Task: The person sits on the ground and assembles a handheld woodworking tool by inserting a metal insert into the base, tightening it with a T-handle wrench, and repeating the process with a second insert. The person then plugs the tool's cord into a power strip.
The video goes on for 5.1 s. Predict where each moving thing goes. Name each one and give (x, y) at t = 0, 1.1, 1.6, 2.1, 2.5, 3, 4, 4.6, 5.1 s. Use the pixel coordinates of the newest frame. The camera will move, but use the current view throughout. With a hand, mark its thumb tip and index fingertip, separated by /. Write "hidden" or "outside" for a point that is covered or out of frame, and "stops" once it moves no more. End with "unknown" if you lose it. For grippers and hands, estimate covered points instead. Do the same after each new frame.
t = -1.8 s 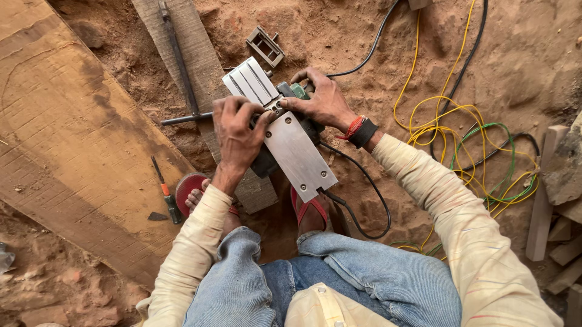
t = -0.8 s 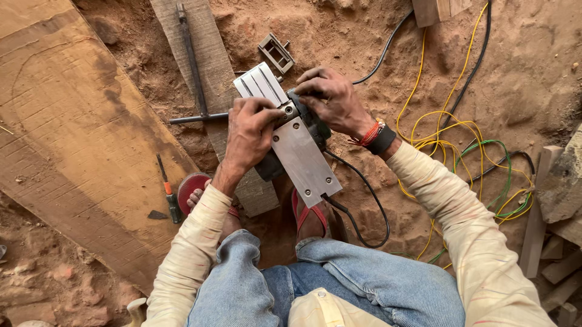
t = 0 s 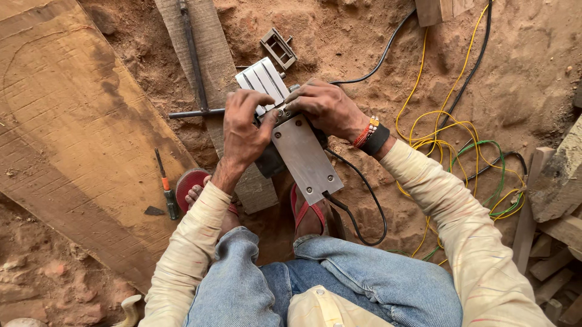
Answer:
left hand: (276, 111)/(269, 104) (248, 94)/(243, 88) (282, 112)/(275, 108) (280, 116)/(274, 95) (278, 121)/(268, 88) stops
right hand: (297, 110)/(290, 108) (291, 111)/(293, 103) (289, 108)/(295, 100) (288, 107)/(290, 100) (286, 114)/(294, 100) (289, 116)/(290, 95) (290, 109)/(297, 101) (287, 109)/(295, 101) (287, 116)/(287, 98)

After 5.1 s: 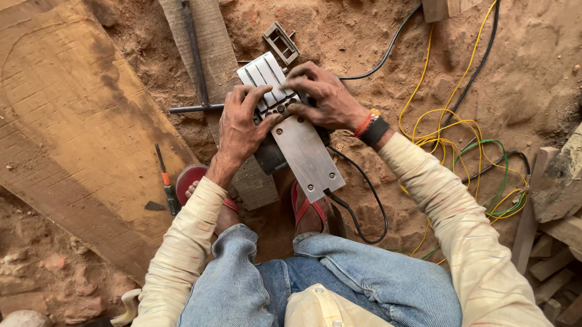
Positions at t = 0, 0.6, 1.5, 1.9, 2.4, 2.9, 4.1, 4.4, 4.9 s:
right hand: (289, 112)/(289, 94) (289, 107)/(296, 96) (289, 105)/(304, 98) (286, 104)/(298, 93) (288, 104)/(290, 93) (290, 101)/(303, 89) (289, 102)/(298, 89) (291, 99)/(300, 91) (292, 102)/(293, 94)

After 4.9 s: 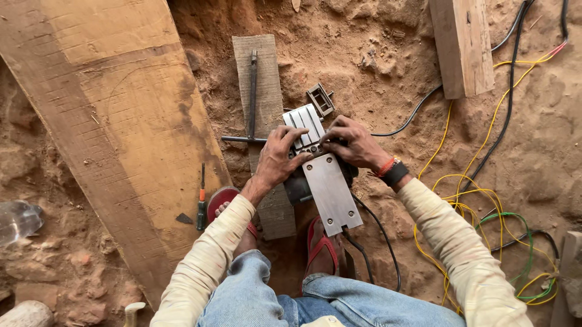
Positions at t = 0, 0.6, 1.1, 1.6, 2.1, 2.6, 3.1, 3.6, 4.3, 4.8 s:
black T-handle wrench: (253, 107) (253, 107) (253, 107) (253, 107) (253, 107) (253, 107) (253, 107) (245, 105) (313, 103) (319, 112)
left hand: (312, 159)/(306, 131) (311, 158)/(305, 131) (312, 159)/(306, 131) (313, 159)/(307, 132) (312, 157)/(306, 130) (309, 158)/(304, 130) (245, 120)/(258, 112) (239, 119)/(254, 116) (311, 115)/(303, 102) (322, 123)/(309, 113)
right hand: (322, 148)/(324, 141) (320, 147)/(331, 142) (322, 147)/(329, 141) (323, 149)/(326, 143) (322, 142)/(332, 137) (315, 153)/(310, 146) (311, 152)/(316, 145) (310, 152)/(315, 144) (313, 145)/(308, 132) (314, 151)/(308, 142)

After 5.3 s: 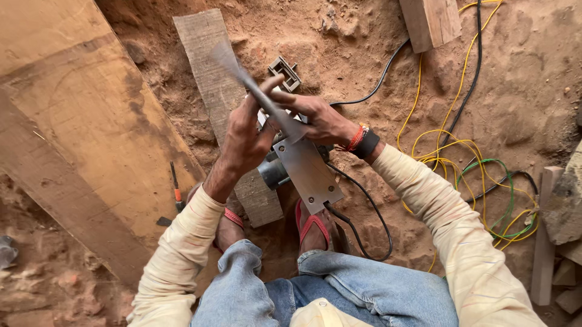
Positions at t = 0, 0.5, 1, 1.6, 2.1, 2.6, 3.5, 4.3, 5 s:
black T-handle wrench: (264, 100) (266, 93) (264, 86) (268, 86) (264, 95) (274, 71) (263, 72) (270, 81) (258, 90)
left hand: (284, 111)/(281, 79) (285, 104)/(272, 66) (291, 108)/(278, 74) (297, 110)/(280, 68) (290, 109)/(291, 86) (283, 75)/(286, 62) (288, 82)/(286, 57) (281, 87)/(281, 58) (273, 93)/(244, 53)
right hand: (285, 124)/(273, 106) (277, 123)/(266, 98) (286, 117)/(275, 103) (284, 125)/(273, 116) (295, 120)/(292, 87) (298, 119)/(289, 108) (291, 120)/(287, 107) (281, 129)/(281, 119) (275, 130)/(276, 123)

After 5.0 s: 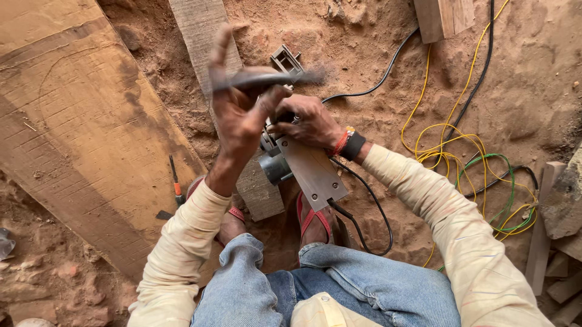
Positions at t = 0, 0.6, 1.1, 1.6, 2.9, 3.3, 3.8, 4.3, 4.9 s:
black T-handle wrench: (266, 89) (253, 100) (257, 98) (255, 97) (257, 109) (256, 107) (258, 102) (255, 93) (247, 95)
left hand: (278, 88)/(248, 44) (284, 99)/(275, 71) (296, 108)/(268, 58) (205, 83)/(209, 51) (245, 78)/(198, 59) (251, 80)/(183, 65) (257, 72)/(184, 56) (274, 80)/(194, 45) (263, 89)/(248, 62)
right hand: (277, 122)/(278, 115) (268, 129)/(268, 106) (276, 125)/(277, 112) (272, 129)/(268, 115) (311, 104)/(305, 100) (299, 112)/(306, 105) (299, 113)/(302, 103) (299, 117)/(306, 114) (294, 118)/(301, 113)

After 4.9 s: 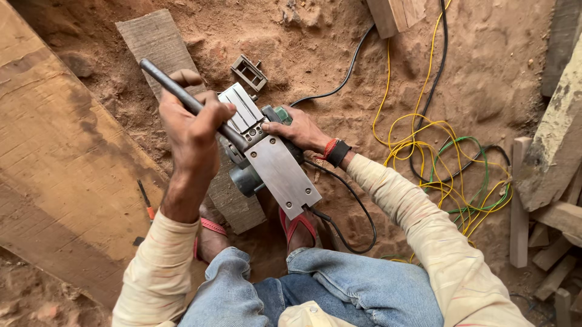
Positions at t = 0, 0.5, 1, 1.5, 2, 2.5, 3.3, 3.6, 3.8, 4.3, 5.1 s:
black T-handle wrench: (206, 111) (209, 111) (212, 112) (221, 101) (229, 98) (230, 103) (222, 96) (232, 92) (238, 88) (242, 93) (249, 88)
left hand: (221, 103)/(202, 77) (225, 115)/(212, 81) (221, 93)/(199, 72) (241, 75)/(213, 61) (241, 75)/(222, 58) (240, 102)/(235, 69) (222, 69)/(202, 51) (233, 51)/(209, 49) (240, 45)/(215, 44) (248, 87)/(255, 59) (274, 60)/(262, 38)
right hand: (264, 126)/(272, 120) (268, 129)/(272, 116) (264, 118)/(271, 113) (260, 119)/(265, 111) (258, 121)/(264, 111) (260, 124)/(268, 116) (261, 117)/(264, 111) (263, 119)/(266, 109) (265, 120)/(268, 110) (262, 121)/(268, 114) (254, 118)/(260, 109)

